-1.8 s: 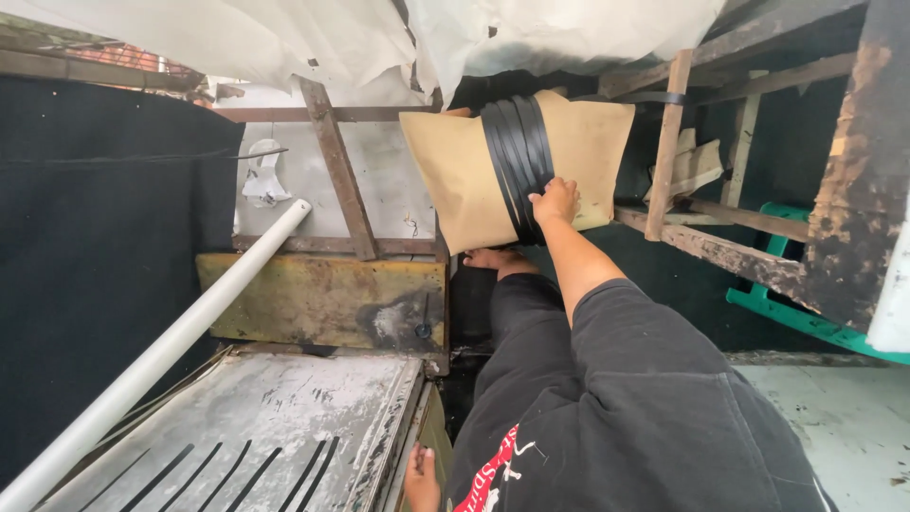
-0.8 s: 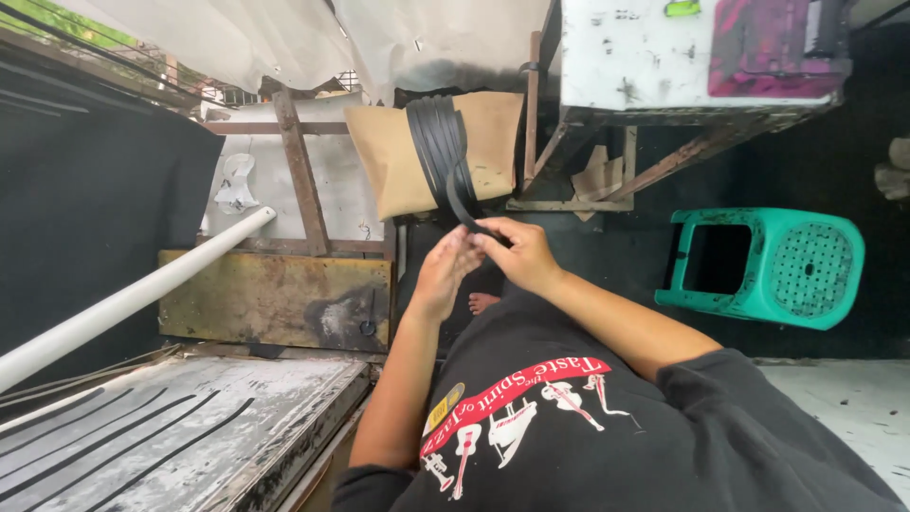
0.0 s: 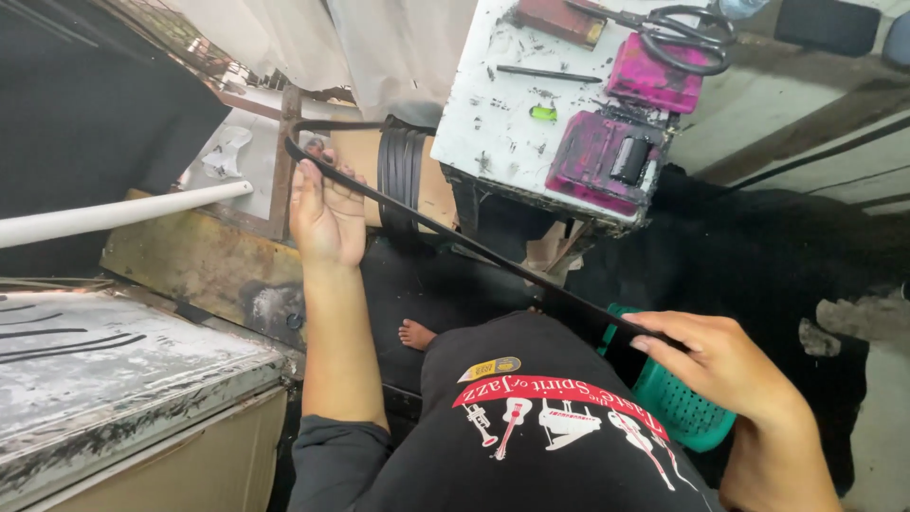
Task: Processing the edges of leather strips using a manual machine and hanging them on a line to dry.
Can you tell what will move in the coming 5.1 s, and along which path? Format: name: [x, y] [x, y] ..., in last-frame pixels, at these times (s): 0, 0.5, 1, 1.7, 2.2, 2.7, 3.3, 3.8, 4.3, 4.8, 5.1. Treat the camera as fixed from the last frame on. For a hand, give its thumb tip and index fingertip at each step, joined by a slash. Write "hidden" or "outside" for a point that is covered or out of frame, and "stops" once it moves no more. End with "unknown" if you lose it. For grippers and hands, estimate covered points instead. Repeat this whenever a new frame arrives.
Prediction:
black leather strip: [427, 223] [476, 189] [482, 158] [429, 165] [449, 120] [516, 105] [449, 111] [448, 111] [455, 109] [467, 110] [469, 112]
left hand: [304, 165]/[313, 151] [298, 146]/[298, 121] [285, 135]/[292, 121] [296, 152]/[300, 151] [326, 146]/[347, 154] [550, 113]/[545, 92] [553, 122]/[557, 113] [551, 129]/[552, 124] [564, 133]/[567, 130] [587, 143]/[593, 135] [594, 143]/[599, 139]
right hand: [643, 347]/[627, 319] [814, 297]/[809, 278] [833, 236]/[847, 209] [678, 191]/[696, 139] [652, 98]/[654, 83] [614, 89]/[613, 84] [630, 142]/[622, 138] [623, 147]/[619, 151] [635, 151]/[636, 157] [641, 153]/[643, 160] [647, 155]/[652, 163]

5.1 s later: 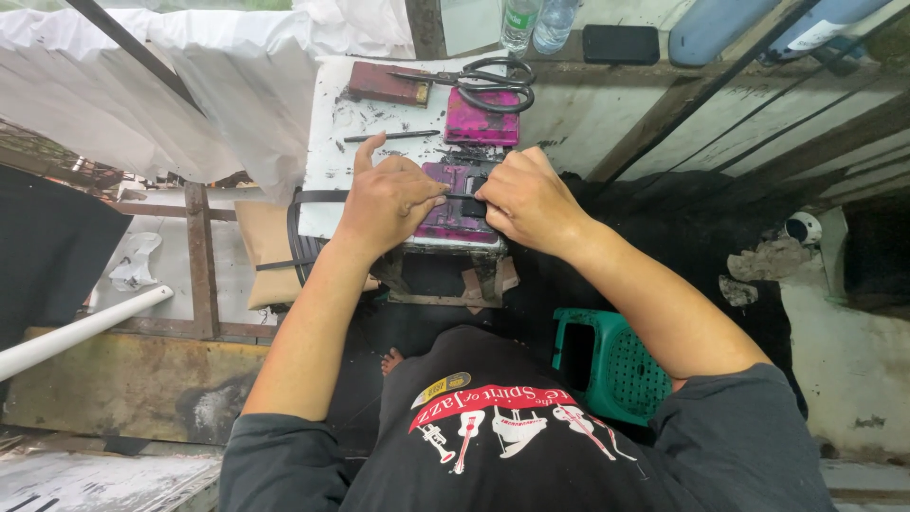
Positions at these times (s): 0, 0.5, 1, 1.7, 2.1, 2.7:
black leather strip: [316, 196] [328, 196] [335, 196] [339, 196] [352, 198] [486, 201]
right hand: [484, 196]/[491, 203] [504, 196]/[512, 203] [529, 195]/[535, 204] [587, 197]/[589, 206] [638, 200]/[640, 206] [740, 210]/[733, 210]

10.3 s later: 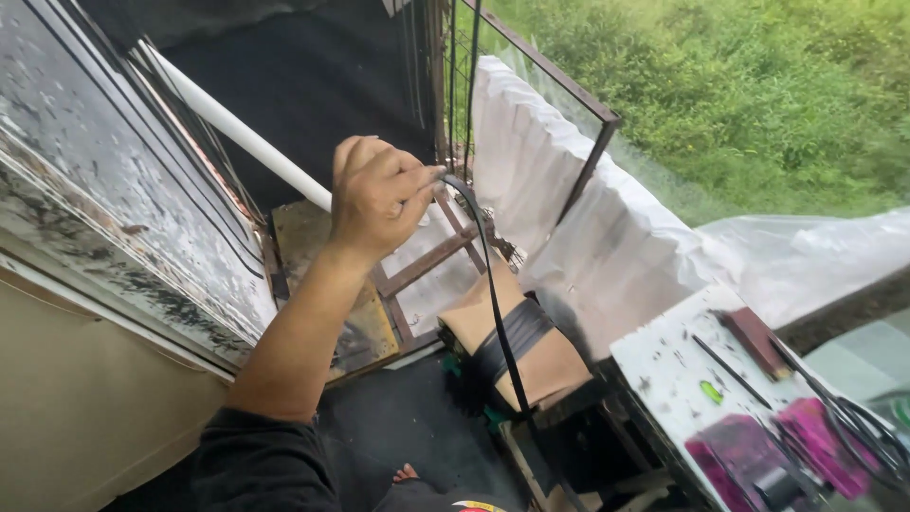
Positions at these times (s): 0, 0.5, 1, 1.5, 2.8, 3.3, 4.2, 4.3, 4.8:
black leather strip: [515, 377] [436, 332] [378, 243] [316, 199] [283, 120] [230, 130] [184, 87] [179, 86] [132, 86]
left hand: [435, 176]/[442, 175] [337, 114]/[323, 127] [281, 60]/[269, 74] outside outside outside outside outside outside

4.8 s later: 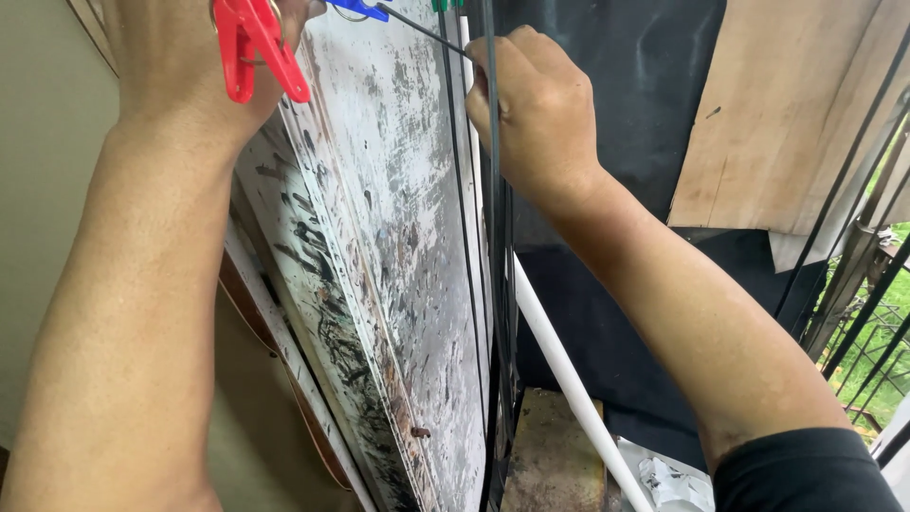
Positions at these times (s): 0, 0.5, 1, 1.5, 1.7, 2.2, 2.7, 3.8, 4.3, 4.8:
black leather strip: [496, 320] [490, 326] [463, 326] [437, 320] [444, 321] [471, 317] [459, 312] [480, 487] stops
blue clothespin: [355, 6] outside [365, 6] outside outside outside outside hidden hidden hidden
left hand: [278, 31]/[249, 27] outside/[258, 3] outside unknown
right hand: [499, 75]/[479, 61] [475, 94]/[449, 85] [424, 150]/[416, 122] [439, 151]/[419, 117] [437, 149]/[421, 115] [440, 142]/[428, 108] [436, 151]/[430, 118] outside outside outside

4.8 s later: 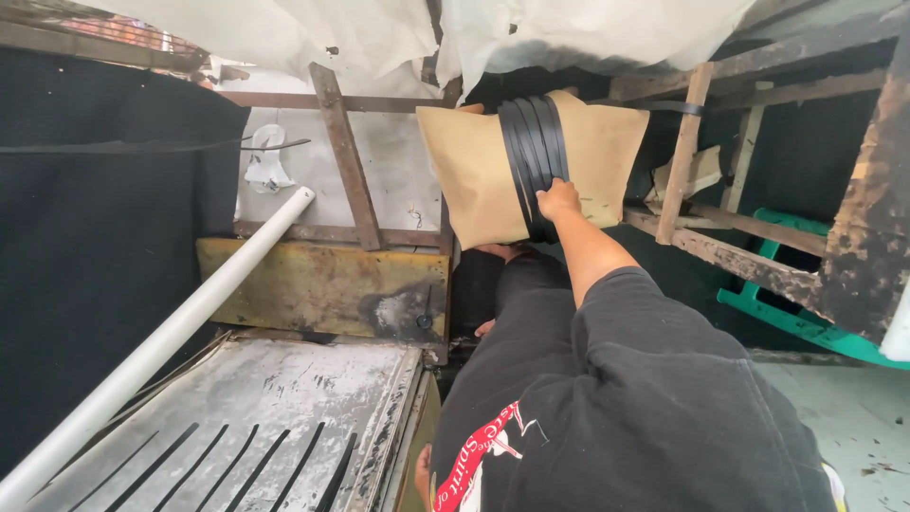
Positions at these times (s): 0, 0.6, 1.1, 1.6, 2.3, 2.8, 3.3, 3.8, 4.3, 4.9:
black leather strip: hidden hidden [544, 188] [605, 312] [870, 495] outside outside outside outside outside
left hand: [415, 476]/[408, 469] [453, 442]/[447, 444] [474, 462]/[468, 454] [549, 403]/[542, 382] [774, 451]/[793, 431] [746, 458]/[762, 441] [671, 378]/[676, 366] [584, 299]/[601, 267] [594, 242]/[556, 237] outside
right hand: [542, 190]/[557, 184] [540, 193]/[550, 188] [545, 200]/[551, 199] [615, 341]/[616, 326] outside outside outside outside outside outside

